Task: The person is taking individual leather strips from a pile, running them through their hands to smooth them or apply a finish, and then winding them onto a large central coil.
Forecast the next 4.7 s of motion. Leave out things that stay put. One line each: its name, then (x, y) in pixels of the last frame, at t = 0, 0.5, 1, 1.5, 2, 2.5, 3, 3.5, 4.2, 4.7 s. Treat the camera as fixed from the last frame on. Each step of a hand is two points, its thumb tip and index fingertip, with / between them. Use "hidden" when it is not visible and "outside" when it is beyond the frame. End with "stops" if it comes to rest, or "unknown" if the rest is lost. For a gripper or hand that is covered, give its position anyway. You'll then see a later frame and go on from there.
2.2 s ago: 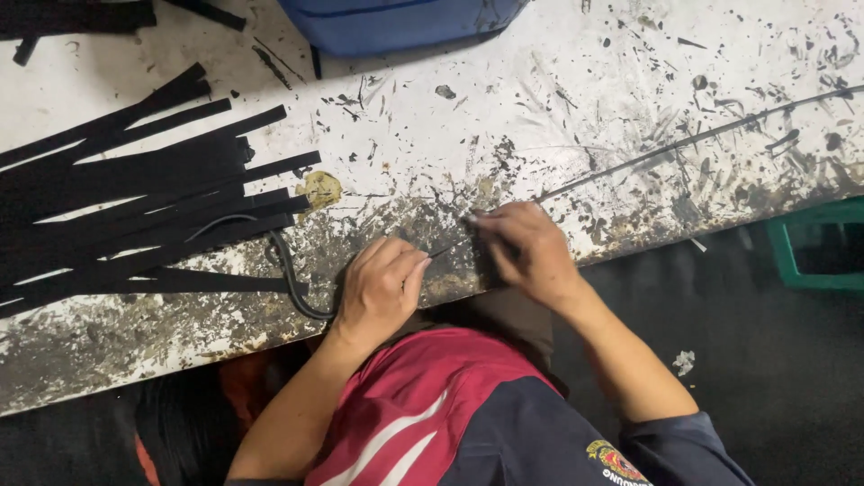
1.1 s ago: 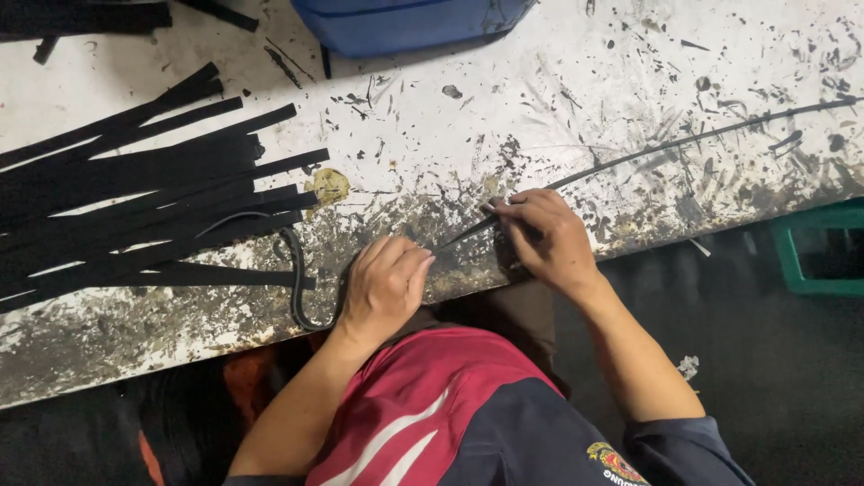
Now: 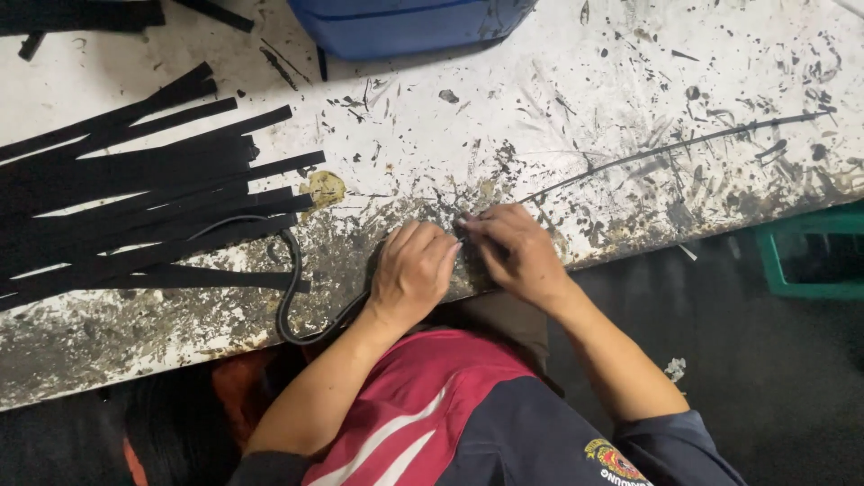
black leather strip: (359, 301) (442, 253) (445, 251) (337, 317) (338, 316) (340, 314) (321, 323) (455, 248) (458, 238) (464, 242)
reddish-brown sandpaper roll: (473, 236) (466, 244) (489, 237) (475, 247) (467, 247) (462, 250) (478, 239) (470, 246) (488, 232) (514, 229)
left hand: (455, 244)/(452, 245) (427, 265)/(425, 265) (431, 263)/(429, 265) (433, 261)/(430, 262) (435, 265)/(432, 266) (452, 254)/(448, 256) (427, 271)/(424, 273) (448, 256)/(444, 256) stops
right hand: (478, 238)/(465, 230) (469, 245)/(458, 235) (493, 234)/(481, 222) (479, 247)/(471, 240) (473, 251)/(462, 243) (460, 252)/(453, 245) (484, 238)/(474, 230) (478, 245)/(465, 234) (491, 228)/(485, 222) (519, 220)/(510, 209)

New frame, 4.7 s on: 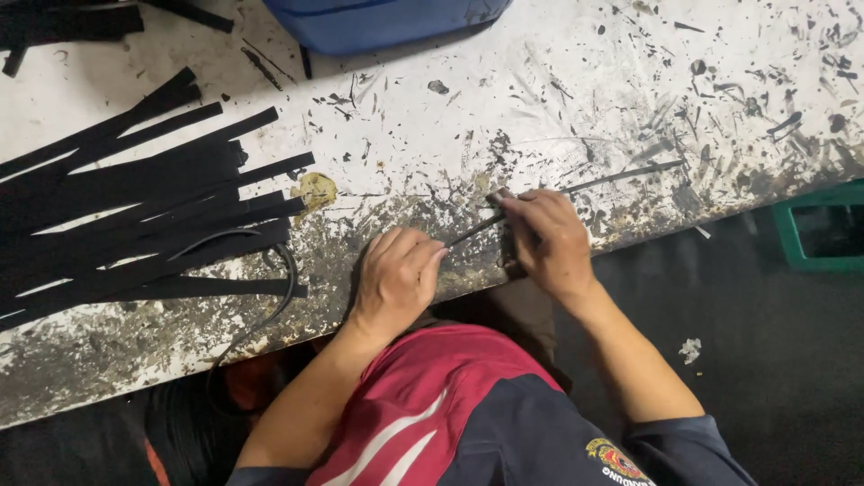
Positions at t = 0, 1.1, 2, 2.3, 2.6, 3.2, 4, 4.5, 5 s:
black leather strip: (459, 239) (448, 249) (322, 343) (316, 349) (306, 355) (298, 348) stops
reddish-brown sandpaper roll: (510, 223) (477, 239) (469, 244) (455, 253) (491, 227) (470, 241) (483, 243) stops
left hand: (441, 250)/(438, 250) (433, 263)/(428, 263) (447, 254)/(447, 256) (441, 257)/(438, 258) (445, 259)/(442, 253) (448, 256)/(445, 257) (461, 248)/(459, 248) (456, 253)/(454, 253) (473, 249)/(470, 251)
right hand: (515, 213)/(505, 203) (481, 234)/(472, 227) (476, 246)/(464, 236) (460, 250)/(450, 244) (492, 227)/(483, 220) (479, 245)/(469, 236) (485, 246)/(476, 241) (487, 247)/(476, 239) (492, 248)/(483, 241)

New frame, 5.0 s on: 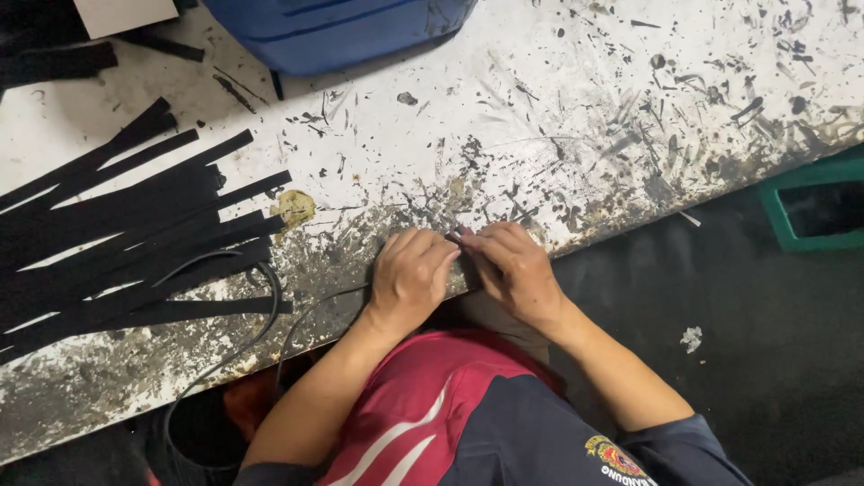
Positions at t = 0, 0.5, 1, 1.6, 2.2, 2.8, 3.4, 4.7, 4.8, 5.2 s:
black leather strip: (281, 364) (282, 359) (287, 353) (293, 340) (293, 342) (290, 342) (277, 378) (195, 437) (164, 468) outside
reddish-brown sandpaper roll: (467, 247) (496, 237) (490, 241) (516, 234) (536, 229) (568, 214) (553, 196) stops
left hand: (454, 252)/(451, 254) (449, 260)/(447, 260) (449, 257)/(448, 257) (468, 252)/(466, 251) (470, 255)/(464, 254) (466, 254)/(464, 254) (470, 268)/(467, 254) (300, 451)/(286, 442) outside/(257, 482) outside
right hand: (472, 249)/(463, 243) (500, 235)/(492, 229) (492, 245)/(483, 233) (519, 237)/(513, 227) (534, 233)/(529, 221) (572, 218)/(562, 206) (488, 265)/(485, 252) (427, 368)/(410, 359) (425, 371)/(405, 361) outside

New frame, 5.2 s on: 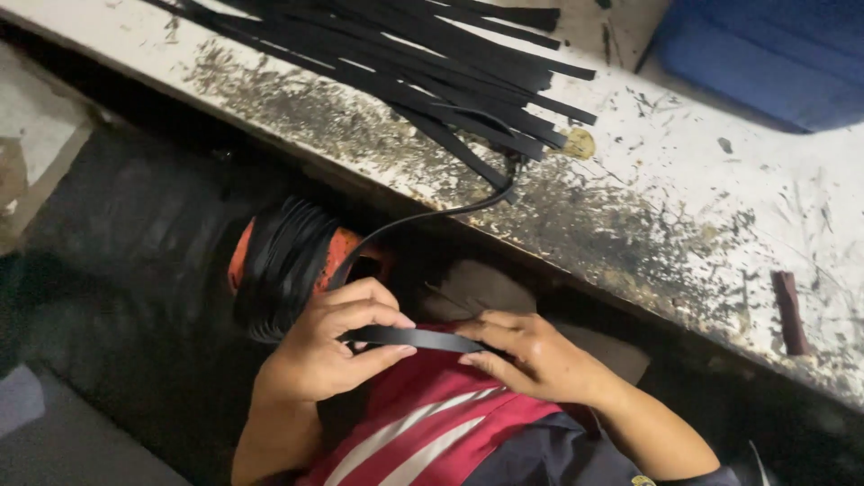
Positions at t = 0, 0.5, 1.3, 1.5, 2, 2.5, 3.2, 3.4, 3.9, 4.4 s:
black leather strip: (365, 243) (276, 405) (142, 342) (126, 336) (223, 278) (260, 267) hidden hidden hidden hidden
left hand: (415, 349)/(412, 328) (190, 452)/(186, 425) (95, 416)/(96, 395) (88, 419)/(84, 397) (217, 298)/(206, 290) (256, 286)/(241, 281) (434, 186)/(458, 150) (593, 257)/(616, 195) (646, 229)/(685, 195) (557, 152)/(558, 144)
right hand: (466, 362)/(446, 337) (477, 335)/(463, 320) (228, 251)/(223, 235) (210, 238)/(198, 220) (254, 204)/(240, 191) (312, 208)/(327, 208) (442, 173)/(426, 134) (532, 156)/(526, 132) (611, 193)/(607, 180) (640, 214)/(645, 220)

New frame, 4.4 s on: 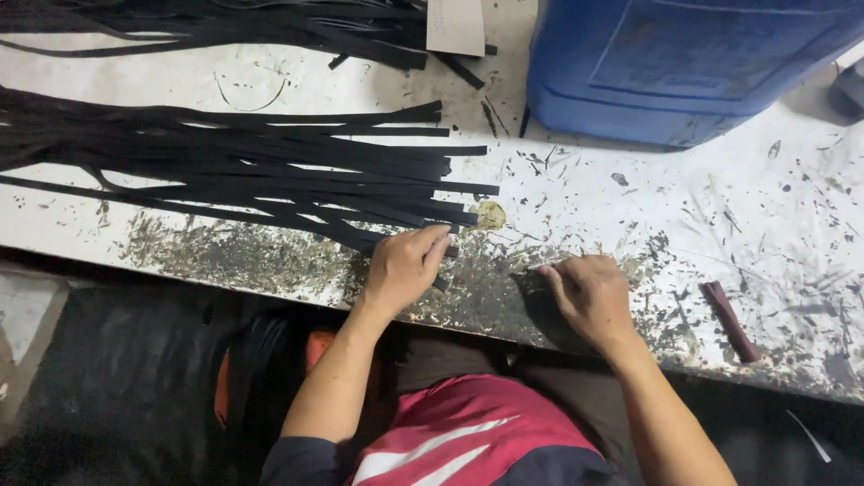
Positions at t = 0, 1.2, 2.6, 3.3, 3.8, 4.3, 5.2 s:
black leather strip: hidden (352, 225) (458, 253) (463, 257) (471, 260) (471, 261) (479, 260)
reddish-brown sandpaper roll: (730, 321) (730, 321) (668, 294) (679, 296) (627, 291) (737, 292) (674, 288)
left hand: (451, 243)/(452, 233) (545, 281)/(547, 278) (584, 297)/(603, 298) stops
right hand: (547, 272)/(555, 275) (600, 285)/(595, 283) (668, 313)/(661, 289) (675, 317)/(669, 291) (647, 314)/(638, 290) (716, 317)/(714, 291) (677, 317)/(672, 289)

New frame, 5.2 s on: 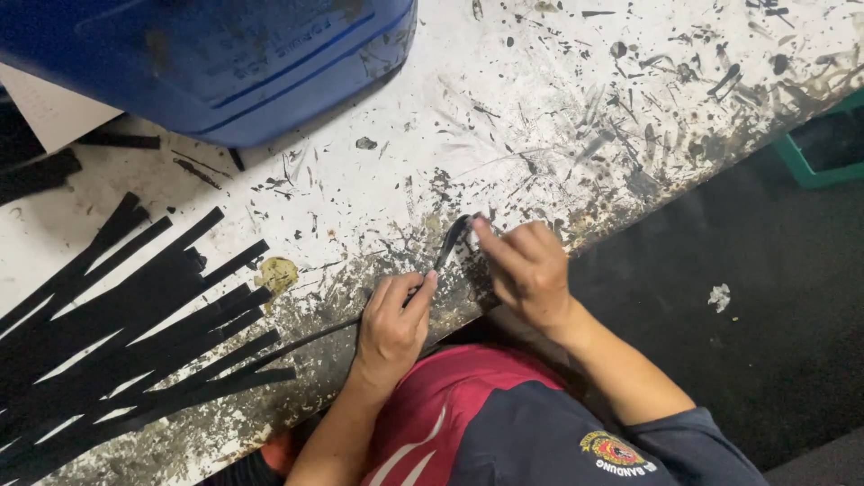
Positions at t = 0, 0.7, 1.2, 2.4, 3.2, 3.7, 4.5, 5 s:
black leather strip: (283, 351) (284, 352) (287, 352) (296, 352) (308, 348) stops
reddish-brown sandpaper roll: (478, 227) (506, 206) (544, 201) (436, 276) (476, 251) (473, 252) (497, 232) (460, 266)
right hand: (499, 248)/(478, 226) (516, 226)/(496, 208) (553, 207)/(538, 184) (463, 281)/(444, 263) (509, 254)/(487, 235) (507, 253)/(480, 239) (517, 252)/(499, 230) (501, 264)/(477, 246)

